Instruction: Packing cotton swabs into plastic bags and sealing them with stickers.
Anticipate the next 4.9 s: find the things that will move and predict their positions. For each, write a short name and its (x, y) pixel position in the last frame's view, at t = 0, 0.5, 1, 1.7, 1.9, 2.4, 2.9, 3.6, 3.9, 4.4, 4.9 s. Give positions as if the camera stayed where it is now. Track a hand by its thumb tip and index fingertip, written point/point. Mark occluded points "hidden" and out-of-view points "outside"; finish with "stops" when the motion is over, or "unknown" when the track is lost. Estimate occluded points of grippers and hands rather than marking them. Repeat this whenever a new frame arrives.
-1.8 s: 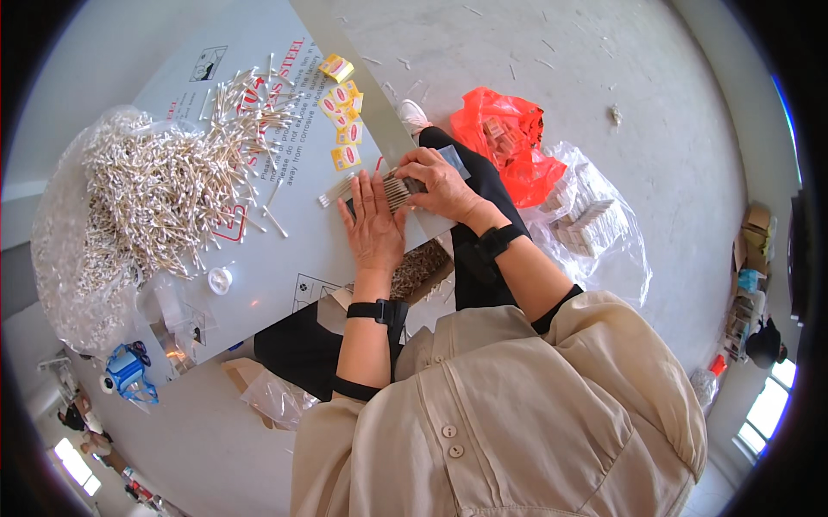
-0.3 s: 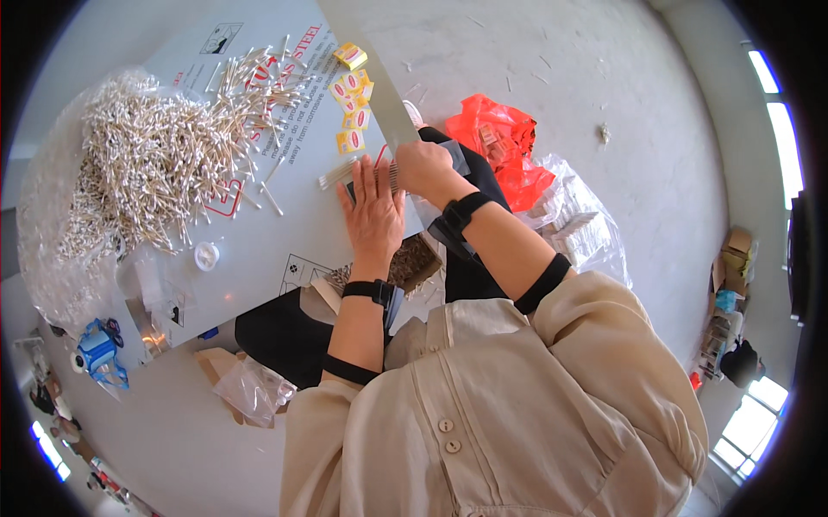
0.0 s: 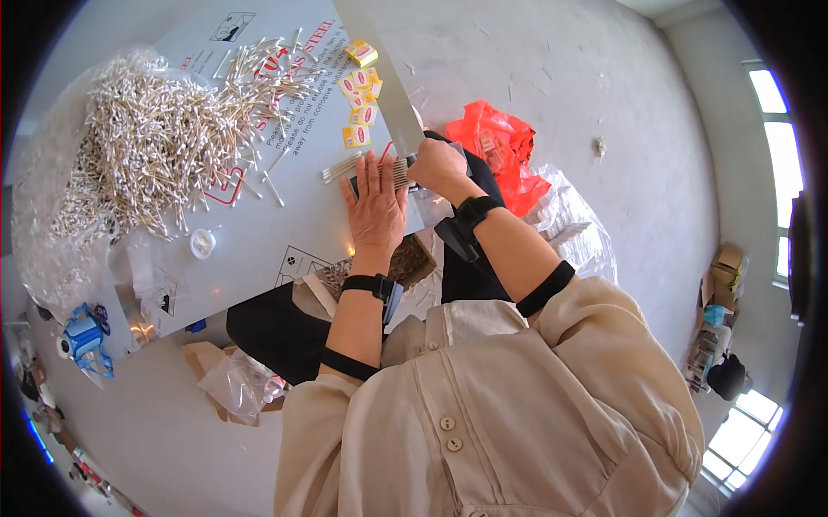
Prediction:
row of cotton swabs: (399, 173) (401, 171) (409, 171) (406, 174) (406, 176) (412, 175) (406, 173) (410, 170) (409, 169) (411, 168) (415, 166)
small clear plastic bag: (455, 154) (456, 151) (461, 155) (430, 168) stops
dark flat metal plate: (354, 187) (359, 185) (362, 189) (358, 193) (358, 193) (371, 184) (361, 190) stops
left hand: (404, 186)/(388, 157) (407, 187)/(386, 154) (418, 186)/(395, 154) (397, 173)/(368, 148) (396, 174)/(368, 149) (386, 170)/(360, 148) (408, 188)/(386, 155) (426, 206)/(411, 172) (423, 206)/(414, 176) (412, 187)/(415, 176) (419, 182)/(420, 176)
right hand: (417, 169)/(422, 162) (417, 170)/(428, 162) (417, 170)/(424, 164) (447, 150)/(446, 152) (440, 155)/(436, 155) (432, 160)/(427, 161) (426, 158)/(421, 161) (424, 179)/(434, 186) stops

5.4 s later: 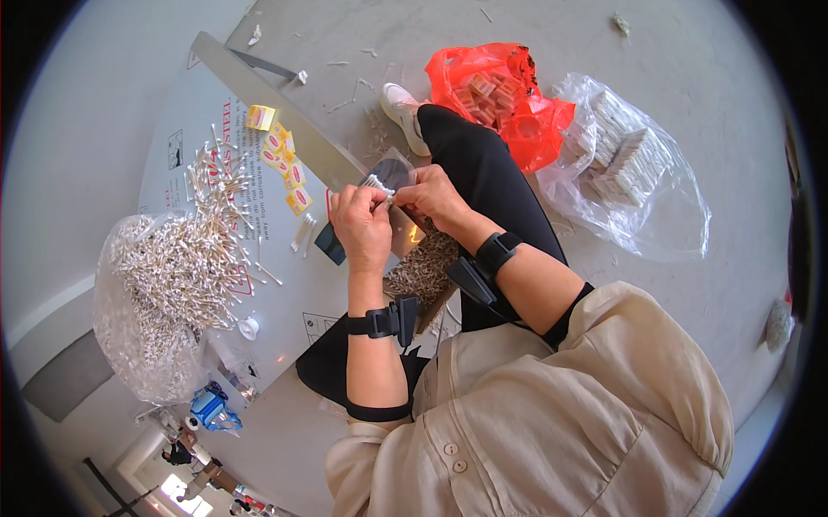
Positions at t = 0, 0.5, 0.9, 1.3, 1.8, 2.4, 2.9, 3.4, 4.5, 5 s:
row of cotton swabs: (376, 189) (367, 203) (367, 201) (367, 201) (367, 201) (366, 200) (367, 200) (367, 200) (376, 192) (376, 190)
dark flat metal plate: (330, 243) (339, 226) (336, 226) (331, 229) (329, 230) (324, 236) (323, 237) (323, 237) (334, 240) (334, 239)
left hand: (384, 204)/(379, 200) (355, 238)/(352, 231) (360, 231)/(357, 231) (365, 234)/(361, 233) (359, 231)/(359, 230) (359, 234)/(361, 227) (361, 235)/(362, 227) (363, 234)/(366, 221) (418, 217)/(368, 189) (421, 215)/(369, 188)
right hand: (396, 197)/(402, 202) (396, 193)/(402, 198) (396, 194)/(402, 196) (394, 195)/(402, 197) (391, 196)/(394, 196) (391, 196)/(397, 198) (390, 197)/(398, 199) (391, 193)/(397, 196) (384, 179)/(387, 187) (385, 180)/(385, 184)

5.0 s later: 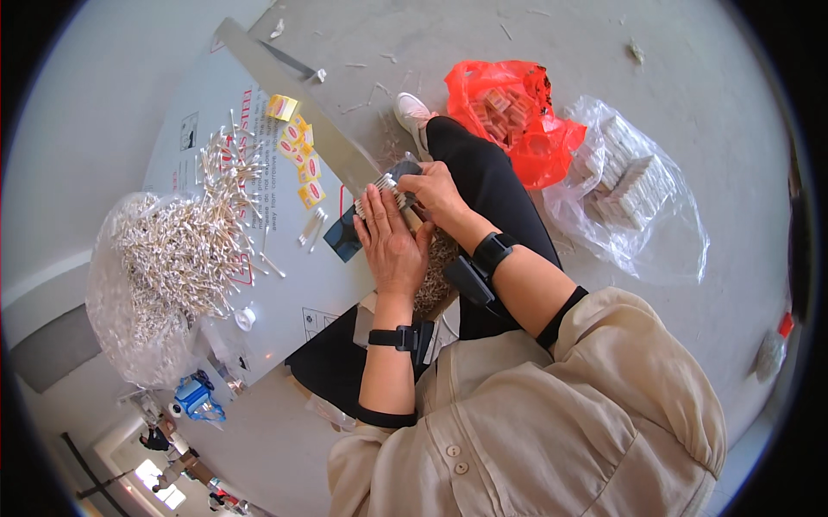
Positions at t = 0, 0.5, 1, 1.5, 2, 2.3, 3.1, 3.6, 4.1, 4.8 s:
row of cotton swabs: (389, 193) (378, 205) (383, 205) (383, 204) (382, 204) (383, 204) (386, 199) (400, 191) (388, 199) (391, 200)
dark flat metal plate: (343, 237) (337, 241) (354, 224) (342, 231) (330, 239) (353, 224) (341, 242) (345, 238) (343, 242) (355, 226)
left hand: (431, 221)/(383, 189) (388, 229)/(355, 206) (365, 219)/(363, 216) (365, 221)/(362, 218) (364, 223)/(364, 223) (358, 218)/(339, 204) (357, 211)/(332, 193) (429, 215)/(386, 182) (364, 214)/(330, 198) (341, 229)/(326, 208)
right hand: (399, 183)/(398, 187) (394, 190)/(394, 186) (395, 186)/(396, 187) (397, 186)/(397, 186) (394, 185)/(394, 184) (399, 170)/(399, 179) (397, 167)/(398, 180) (408, 176)/(409, 185) (412, 176)/(422, 185) (416, 164)/(410, 178)

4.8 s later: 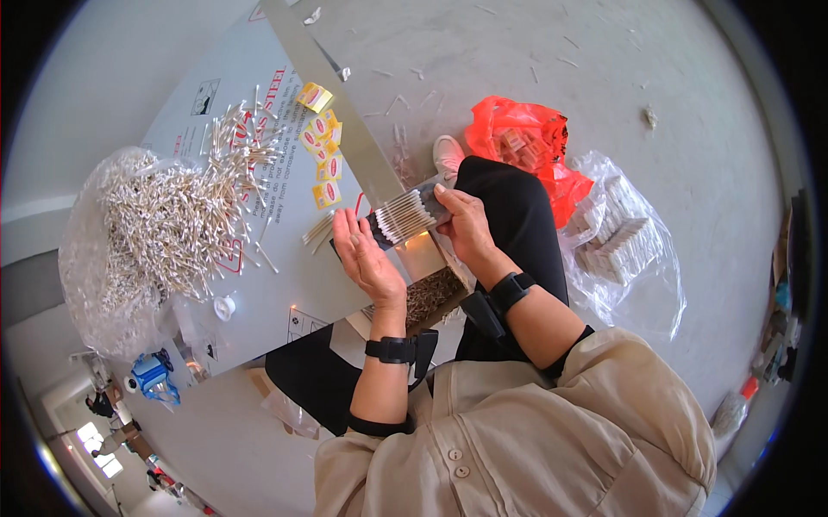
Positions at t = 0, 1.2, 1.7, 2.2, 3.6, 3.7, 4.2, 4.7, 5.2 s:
dark flat metal plate: (362, 235) (348, 249) (374, 237) (353, 247) (376, 239) (379, 240) (376, 238) (376, 238) (366, 246)
yellow label sticker: (326, 194) (326, 194) (326, 194) (326, 194) (358, 182) (364, 180) (366, 181) (395, 153) (375, 233)
right hand: (436, 187)/(427, 199) (426, 188)/(417, 201) (433, 184)/(425, 197) (432, 185)/(424, 199) (430, 175)/(434, 172) (424, 173)/(429, 167) (406, 165)/(412, 165) (390, 153)/(397, 156) (427, 179)/(444, 168)

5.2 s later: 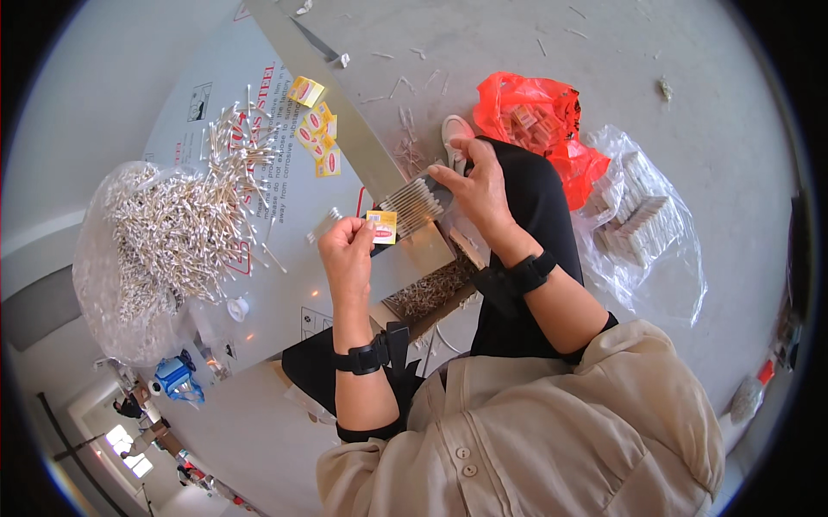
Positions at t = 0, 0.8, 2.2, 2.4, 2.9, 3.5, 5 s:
dark flat metal plate: (375, 238) (371, 215) (393, 236) (389, 232) (380, 222) (378, 219) (373, 220)
yellow label sticker: (382, 226) (387, 229) (403, 212) (406, 211) stops
left hand: (370, 219)/(373, 227) (376, 224)/(376, 230) (380, 215)/(377, 207) (382, 210)/(373, 198) (371, 219)/(366, 210) (381, 218)/(372, 209) (379, 223)/(376, 214)
right hand: (432, 167)/(450, 154) (427, 189)/(436, 188) (426, 191)/(434, 189) unknown

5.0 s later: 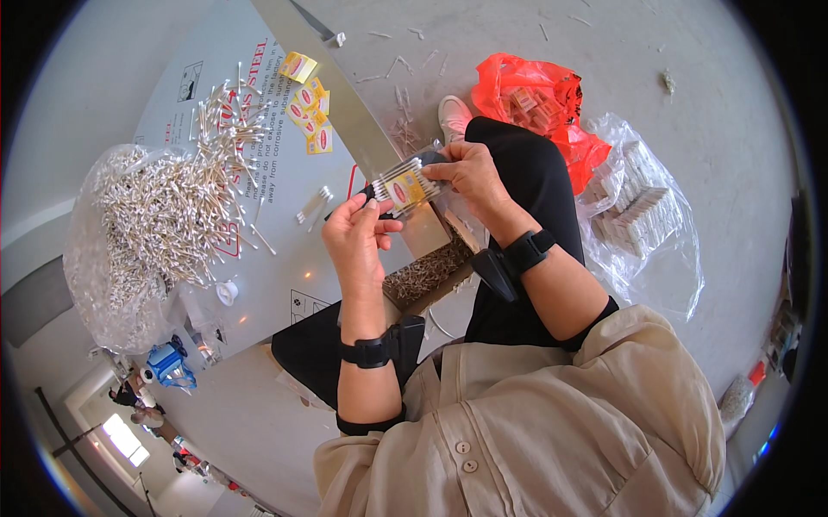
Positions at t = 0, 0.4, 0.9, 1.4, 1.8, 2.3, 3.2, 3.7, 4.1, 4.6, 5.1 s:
dark flat metal plate: (365, 199) (364, 200) (349, 218) (347, 220) (350, 214) stops
small bunch of cotton swabs: (313, 206) (313, 206) (313, 206) (313, 206) (313, 206) (319, 242) (325, 256) (324, 256) (325, 256) (323, 264) (332, 255)
single cotton swab: (263, 240) (263, 240) (263, 240) (263, 240) (263, 240) (263, 240) (293, 211) (315, 222) (315, 222) (323, 217) (330, 219)
left hand: (372, 202)/(369, 193) (369, 206)/(366, 198) (426, 239)/(380, 207) (425, 238)/(378, 207) (328, 217)/(307, 199) (337, 234)/(332, 232) (298, 218)/(288, 222) (266, 238)/(260, 244) (302, 220)/(298, 218) (313, 231)/(307, 226) (355, 250)/(313, 222)
right hand: (423, 172)/(429, 168) (425, 172)/(433, 170) (428, 177)/(445, 179) (430, 172)/(444, 176) (406, 184)/(409, 179) (348, 234)/(335, 226) (360, 239)/(355, 238) (361, 238)/(356, 237) (363, 241)/(353, 239) (364, 247)/(351, 247) (361, 241)/(354, 237)

